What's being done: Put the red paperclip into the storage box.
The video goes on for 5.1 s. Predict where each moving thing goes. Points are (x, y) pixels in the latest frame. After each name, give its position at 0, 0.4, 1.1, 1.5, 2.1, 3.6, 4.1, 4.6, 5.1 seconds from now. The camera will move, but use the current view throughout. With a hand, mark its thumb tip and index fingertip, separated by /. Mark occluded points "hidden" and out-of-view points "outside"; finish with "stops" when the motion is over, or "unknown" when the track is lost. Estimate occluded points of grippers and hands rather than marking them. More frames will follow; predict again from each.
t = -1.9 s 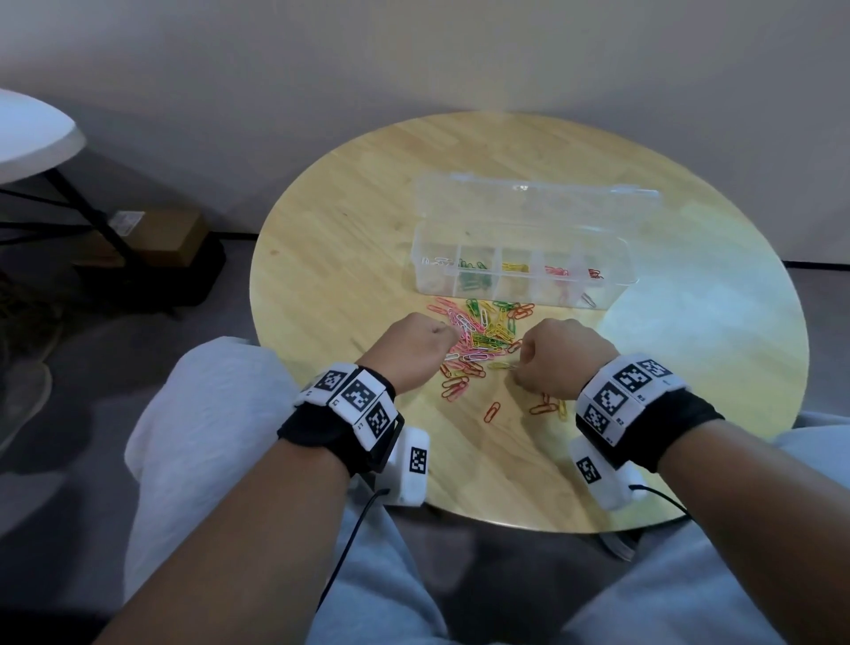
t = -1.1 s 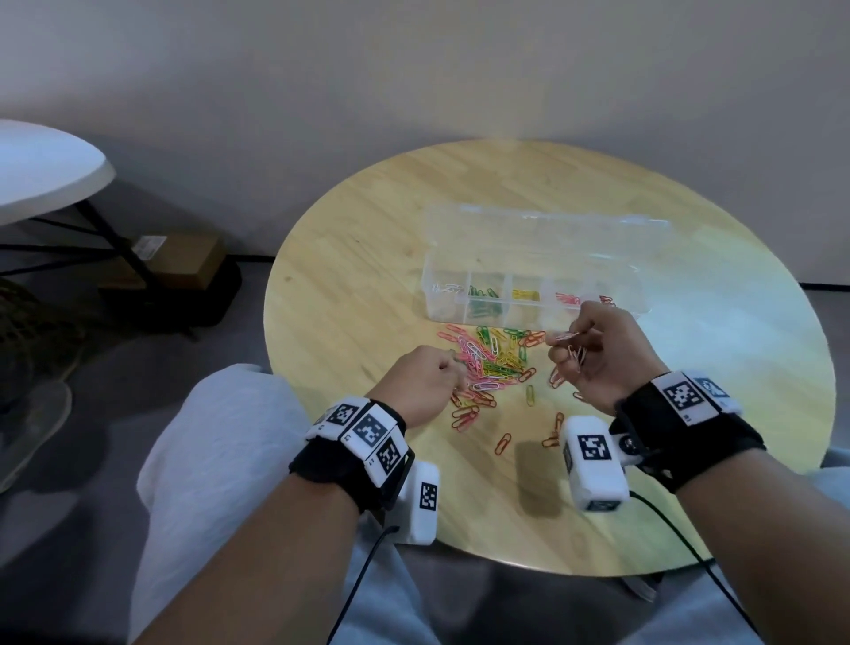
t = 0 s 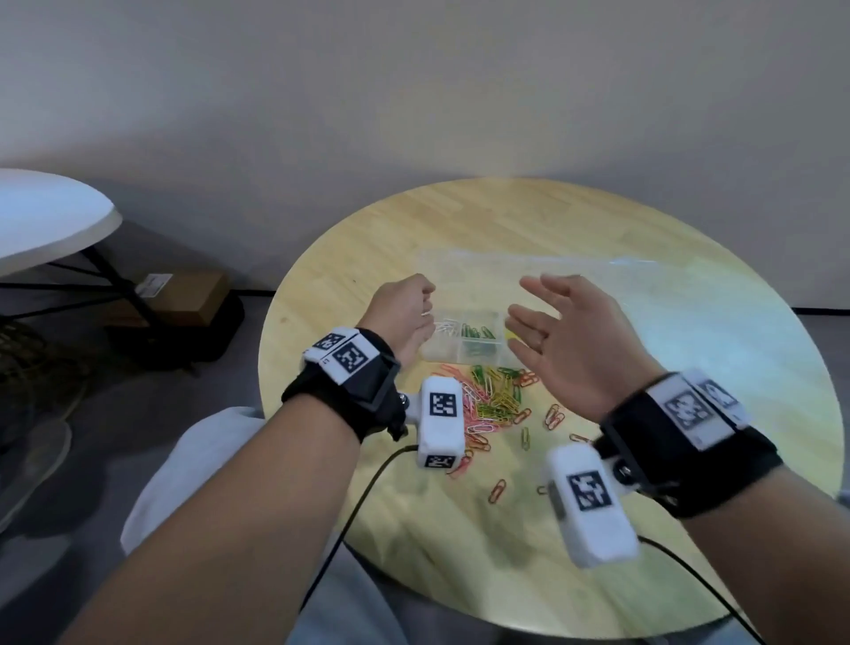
red paperclip: (555, 469) (555, 469) (555, 469) (554, 470) (576, 438) hidden hidden hidden hidden
left hand: (433, 288)/(437, 296) (471, 404)/(487, 404) (498, 473)/(501, 462) (508, 492)/(516, 474) (507, 490)/(519, 478) (461, 439)/(460, 447) (466, 462)/(450, 472) (440, 390)/(427, 411) (449, 352)/(447, 390)
right hand: (539, 281)/(515, 279) (636, 400)/(620, 397) (562, 462)/(546, 459) (560, 466)/(565, 474) (588, 442)/(567, 440) (608, 442)/(627, 445) (583, 442)/(585, 444) (614, 430)/(626, 433) (569, 404)/(570, 432)

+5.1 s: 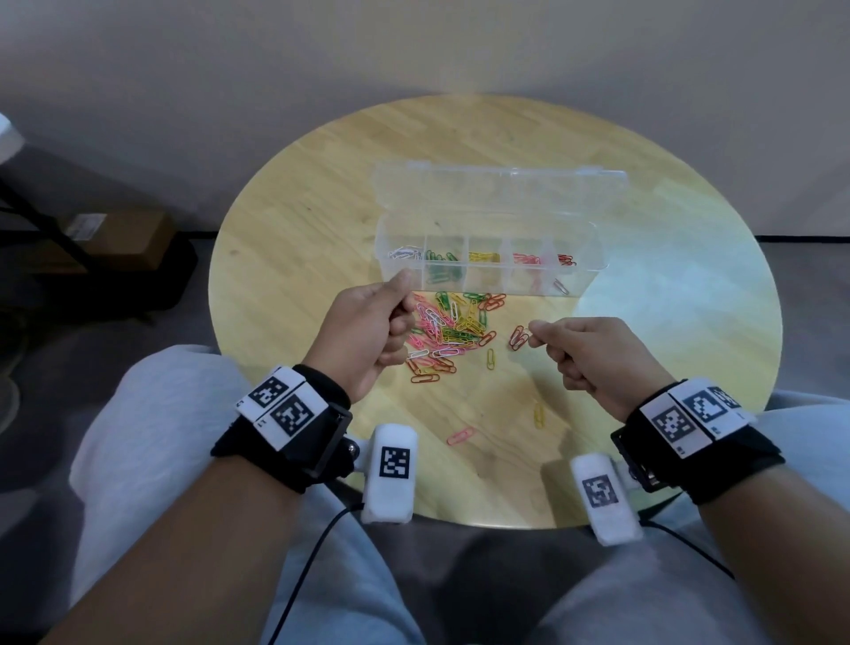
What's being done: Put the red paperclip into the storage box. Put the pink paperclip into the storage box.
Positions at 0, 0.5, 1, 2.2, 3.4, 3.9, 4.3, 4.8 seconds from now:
red paperclip: (522, 340) (522, 340) (522, 368) hidden hidden hidden hidden hidden
left hand: (409, 271)/(408, 309) (427, 371)/(431, 374) (432, 393)/(431, 387) (471, 374)/(452, 392) (590, 209)/(591, 217) (503, 252)/(521, 259) (456, 385)/(461, 381) (472, 430)/(482, 427)
right hand: (532, 322)/(533, 349) (535, 346)/(517, 340) (525, 376)/(534, 371) (544, 350)/(568, 348) (648, 210)/(628, 223) (586, 311)/(570, 312) (529, 376)/(526, 373) (511, 380)/(507, 371)

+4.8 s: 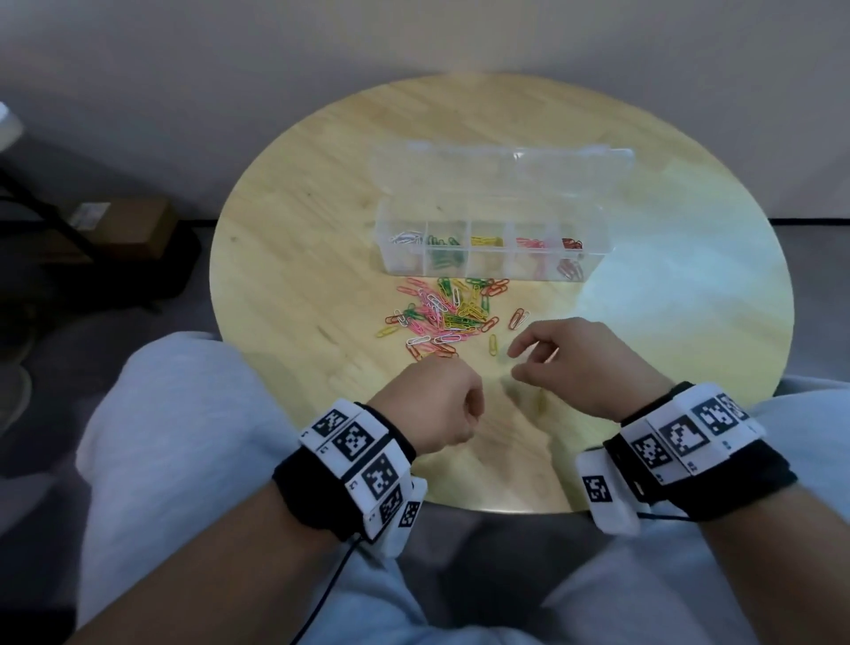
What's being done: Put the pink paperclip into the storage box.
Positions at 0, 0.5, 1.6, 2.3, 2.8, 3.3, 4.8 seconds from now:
pink paperclip: hidden hidden hidden (463, 334) (461, 333) (482, 367) hidden
left hand: (474, 417)/(484, 413) (452, 394)/(461, 399) (435, 357)/(429, 355) (437, 374)/(424, 369) (434, 336)/(412, 354) (408, 324)/(407, 333) (520, 235)/(517, 255)
right hand: (513, 366)/(509, 357) (486, 378)/(455, 335) (490, 365)/(509, 384) (500, 334)/(480, 337) (490, 352)/(469, 320) (482, 365)/(482, 355) (541, 170)/(547, 190)

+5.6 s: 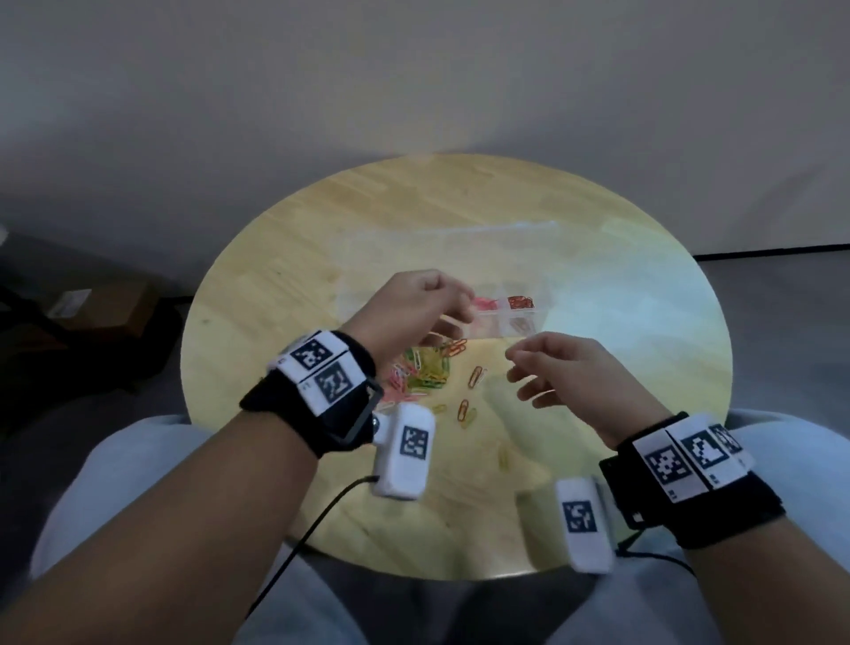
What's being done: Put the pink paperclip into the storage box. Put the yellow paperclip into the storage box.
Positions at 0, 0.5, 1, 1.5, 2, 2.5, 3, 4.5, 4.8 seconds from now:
yellow paperclip: (409, 443) (409, 443) (409, 443) (422, 445) (403, 386) hidden hidden hidden hidden
left hand: (465, 297)/(473, 299) (404, 424)/(420, 422) (409, 439)/(429, 427) (421, 447)/(439, 429) (420, 381)/(412, 404) (434, 421)/(433, 420) (416, 406)/(399, 426) (389, 467)/(386, 455) (376, 482)/(363, 465)
right hand: (517, 355)/(507, 361) (517, 450)/(484, 453) (502, 460)/(493, 464) (504, 395)/(481, 399) (465, 420)/(466, 413) (470, 442)/(481, 437) (483, 413)/(499, 435) (488, 369)/(477, 374) (481, 383)/(469, 389)

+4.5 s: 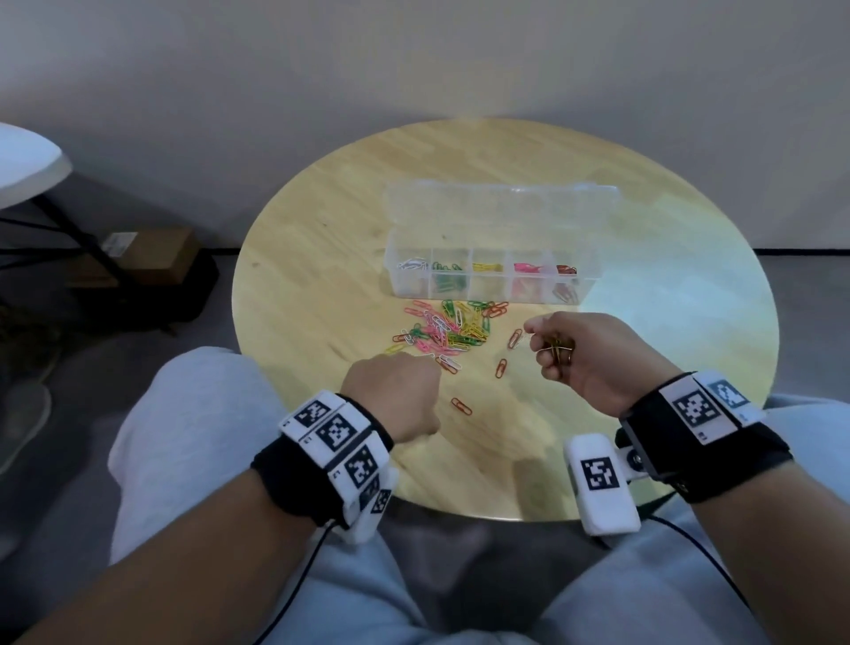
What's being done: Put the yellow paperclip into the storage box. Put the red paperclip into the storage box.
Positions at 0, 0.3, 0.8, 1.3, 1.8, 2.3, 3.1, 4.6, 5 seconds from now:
red paperclip: (514, 338) (514, 338) (514, 338) (514, 338) (514, 338) (514, 338) (514, 338) (514, 344) (510, 369)
bunch of yellow paperclips: (560, 350) (550, 364) (545, 352) hidden hidden hidden hidden hidden hidden
red paperclip: (501, 368) (501, 368) (501, 368) (501, 368) (501, 368) (502, 367) (515, 389) hidden hidden
left hand: (429, 413)/(426, 402) (414, 425)/(402, 409) (436, 377)/(416, 397) (462, 239)/(470, 251) (497, 221)/(496, 226) (464, 420)/(487, 410) (410, 363)/(425, 360) (430, 387)/(417, 384) (421, 354)/(407, 355)
right hand: (534, 327)/(523, 331) (526, 341)/(513, 345) (522, 323)/(510, 329) (515, 168)/(501, 221) (606, 251)/(562, 267) (519, 366)/(497, 359) (522, 389)/(509, 386) (528, 346)/(507, 340) (515, 366)/(518, 370)

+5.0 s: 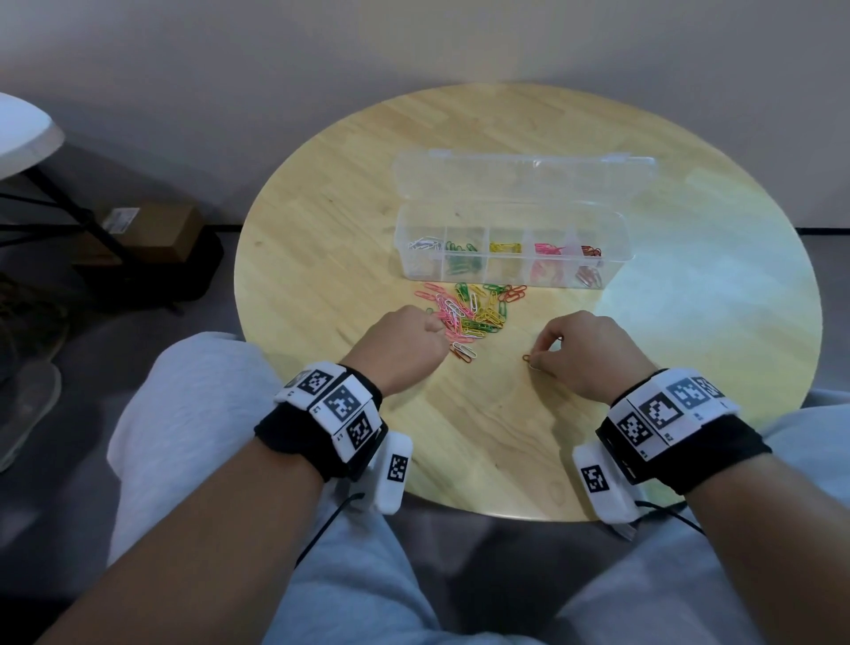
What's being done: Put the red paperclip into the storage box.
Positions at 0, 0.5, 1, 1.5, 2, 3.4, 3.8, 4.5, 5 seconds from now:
red paperclip: hidden (444, 368) (458, 374) (472, 381) (472, 381) (472, 381) (472, 381) hidden hidden
left hand: (434, 342)/(420, 344) (440, 356)/(435, 345) (452, 373)/(441, 371) (437, 325)/(421, 334) (464, 365)/(465, 362) (450, 368)/(440, 376) (437, 345)/(435, 343) (465, 388)/(457, 393) (530, 266)/(517, 290)
right hand: (534, 354)/(538, 359) (535, 360)/(537, 365) (536, 353)/(545, 369) (584, 322)/(597, 319) (566, 330)/(592, 323) (549, 336)/(559, 334) (524, 368)/(548, 369) (559, 358)/(594, 365) (631, 224)/(637, 230)

